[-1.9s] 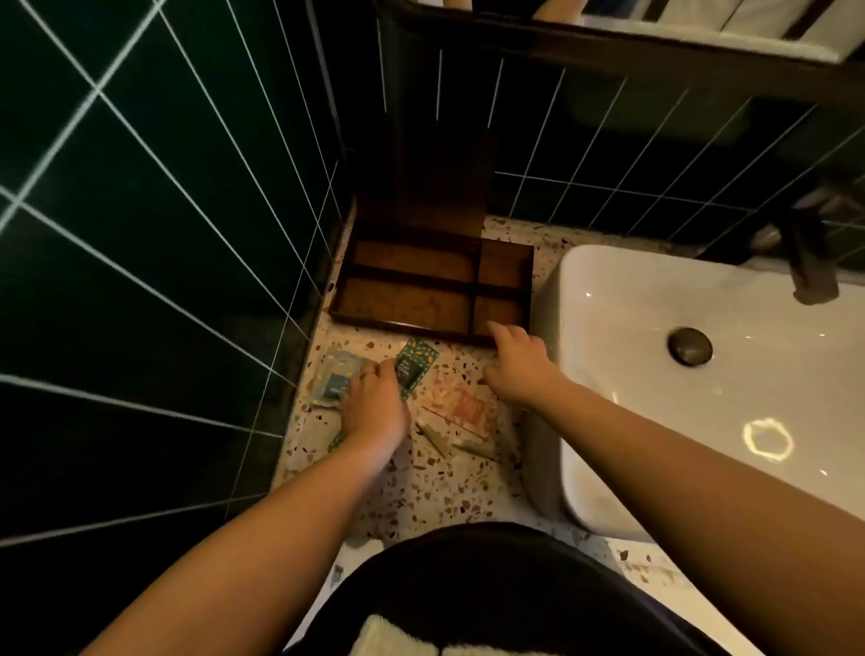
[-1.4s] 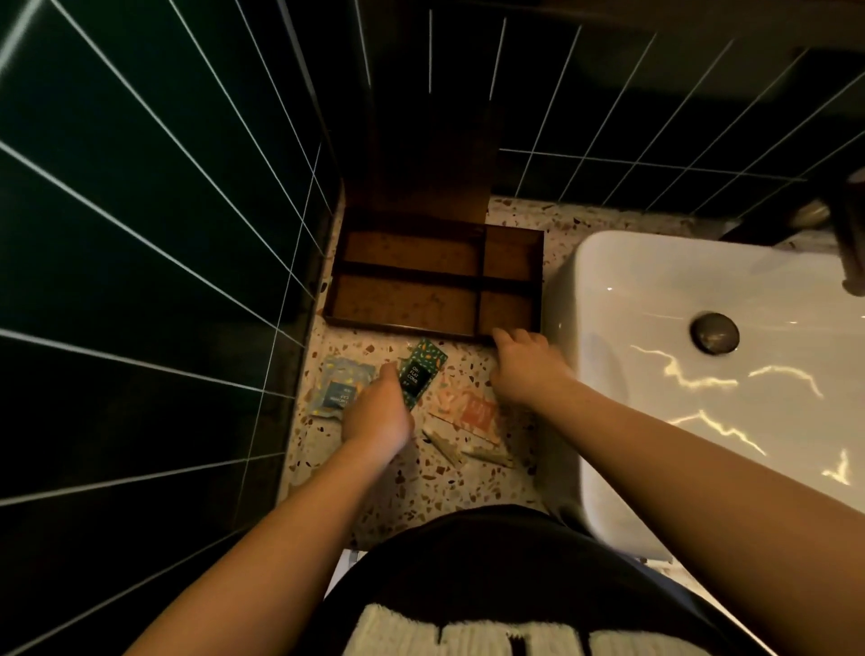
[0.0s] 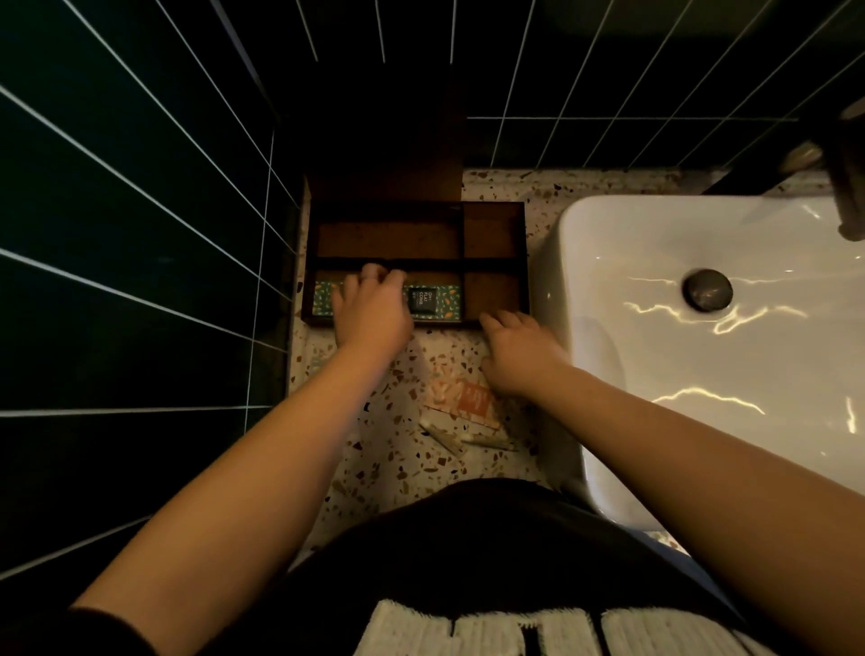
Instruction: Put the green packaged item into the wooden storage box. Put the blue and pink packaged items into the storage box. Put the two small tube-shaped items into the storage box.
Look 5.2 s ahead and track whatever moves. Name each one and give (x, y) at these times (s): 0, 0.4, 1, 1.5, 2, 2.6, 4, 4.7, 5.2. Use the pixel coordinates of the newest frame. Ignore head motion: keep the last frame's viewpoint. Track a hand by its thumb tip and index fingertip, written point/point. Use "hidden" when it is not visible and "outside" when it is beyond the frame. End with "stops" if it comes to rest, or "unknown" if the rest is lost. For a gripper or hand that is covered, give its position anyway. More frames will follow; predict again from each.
green patterned packet: (406, 302) (386, 289) (389, 283) stops
blue packet: (328, 382) (328, 382) (335, 380) (341, 379) (354, 383) (349, 285) (339, 281) (338, 291) (338, 291)
pink packet: (459, 398) (459, 398) (459, 398) (446, 395) (454, 396) (432, 277) (393, 299) stops
small cream tube: (488, 441) (488, 441) (488, 441) (488, 441) (488, 441) (488, 441) (488, 441) (488, 441) (485, 401)
left hand: (400, 300)/(399, 275) (419, 312)/(411, 297) (388, 322)/(384, 307) (342, 393)/(319, 354) (355, 389)/(337, 353) (345, 292)/(329, 249) (350, 305)/(349, 281) (384, 320)/(388, 307) (437, 429)/(446, 410)
right hand: (486, 360)/(483, 311) (485, 360)/(483, 310) (480, 363)/(470, 317) (474, 407)/(465, 374) (472, 405)/(473, 375) (442, 281)/(449, 286) (416, 335)/(398, 300) (449, 335)/(435, 312) (479, 435)/(464, 409)

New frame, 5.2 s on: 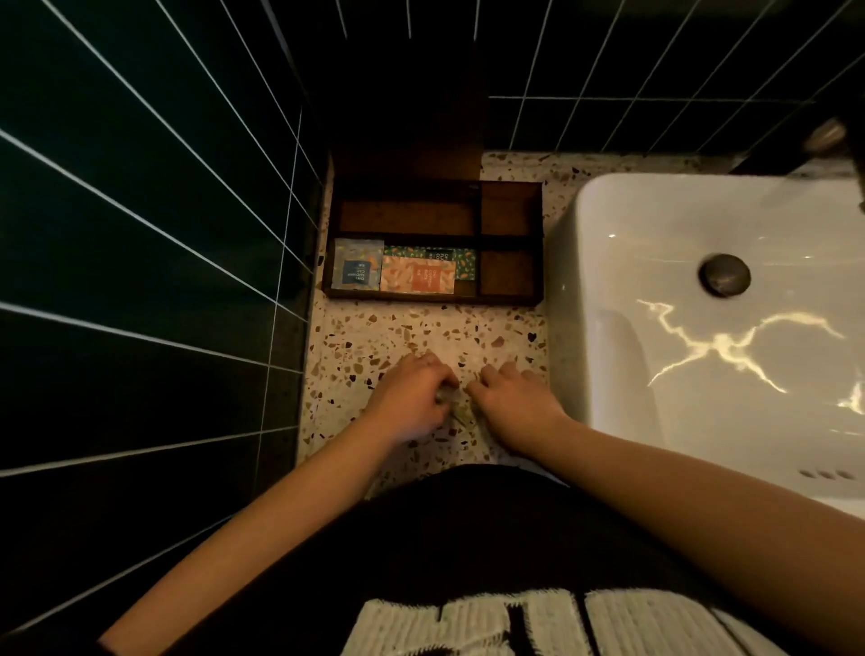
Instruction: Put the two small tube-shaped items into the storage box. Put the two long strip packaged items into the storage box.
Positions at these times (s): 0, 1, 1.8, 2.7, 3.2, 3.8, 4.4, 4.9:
small cream tube: (459, 406) (444, 323) (452, 259) (454, 270) (460, 271) stops
small cream tube: (492, 368) (494, 280) hidden (464, 271) stops
left hand: (449, 399)/(458, 382) (445, 338)/(450, 310) (448, 262)/(451, 270) (438, 268)/(442, 277) (453, 263)/(456, 262) (661, 342)/(666, 343) outside outside
right hand: (490, 406)/(476, 382) (492, 283)/(491, 275) (473, 223)/(479, 224) (469, 248)/(476, 241) (486, 244)/(489, 236) (732, 336)/(725, 332) outside outside

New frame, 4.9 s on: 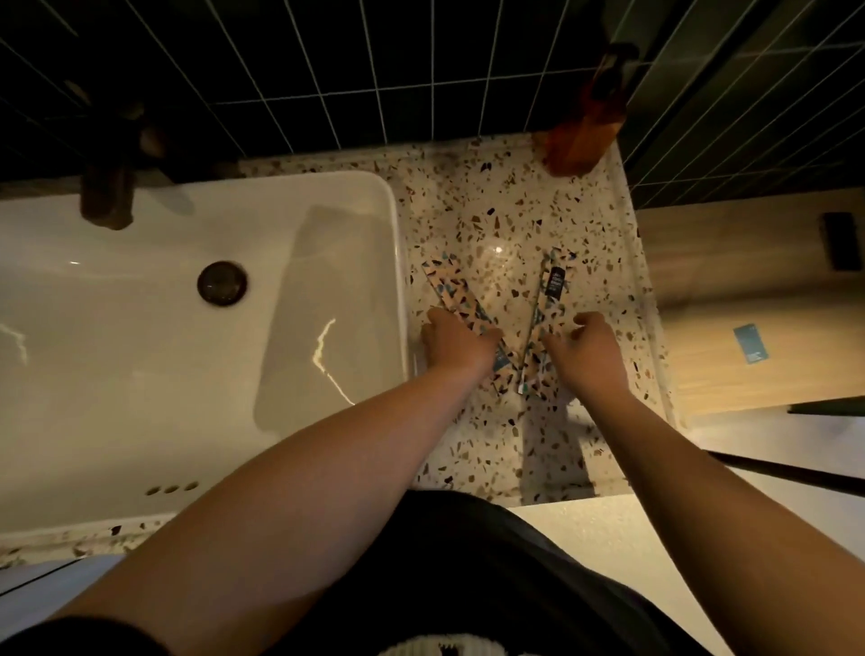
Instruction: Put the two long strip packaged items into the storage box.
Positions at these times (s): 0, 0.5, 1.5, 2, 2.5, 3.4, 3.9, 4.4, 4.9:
long toothbrush packet with blue label: (459, 304) (468, 317) (122, 302) outside outside outside outside outside outside
long toothbrush packet with dark label: (546, 322) (550, 312) (202, 303) outside outside outside outside outside outside
left hand: (500, 327)/(452, 315) (487, 335)/(446, 287) (117, 310)/(139, 313) outside outside outside outside outside outside
right hand: (544, 332)/(575, 320) (537, 323)/(558, 317) (207, 307)/(210, 300) outside outside outside outside outside outside

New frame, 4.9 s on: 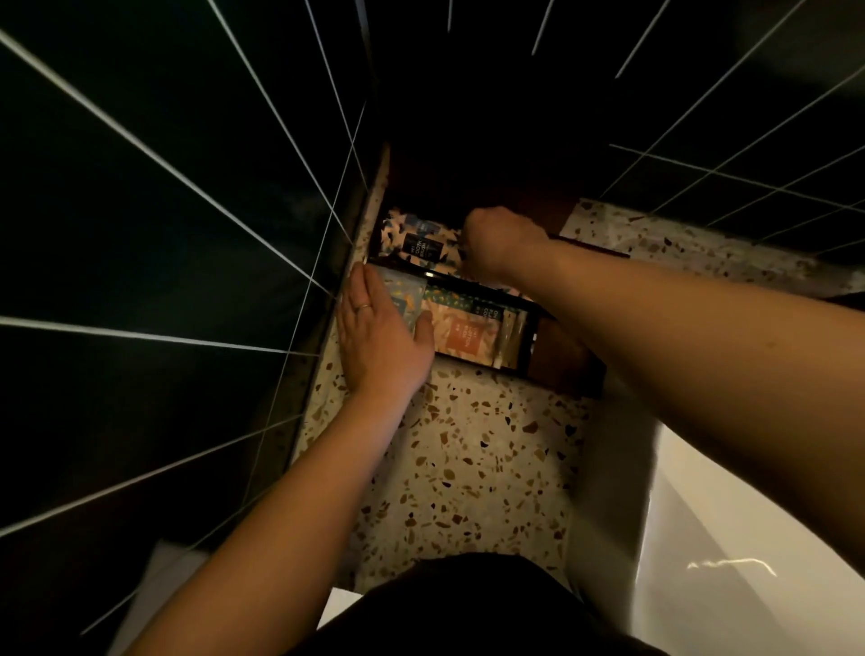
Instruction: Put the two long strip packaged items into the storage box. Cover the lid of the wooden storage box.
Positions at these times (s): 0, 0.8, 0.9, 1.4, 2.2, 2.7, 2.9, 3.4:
dark wooden box lid: (489, 146) (489, 146) (489, 146) (489, 146) (504, 155) (472, 238) (463, 286) (458, 293)
left hand: (424, 310)/(363, 263) (426, 311)/(365, 262) (426, 310)/(367, 262) (433, 274)/(380, 228) (416, 161)/(374, 137) (324, 207)/(366, 207) (382, 270)/(364, 242) (410, 317)/(358, 270)
right hand: (470, 261)/(472, 243) (486, 306)/(469, 271) (487, 305)/(470, 270) (543, 254)/(548, 217) (580, 228)/(595, 185) (583, 267)/(568, 266) (553, 329)/(551, 308) (532, 350)/(534, 351)

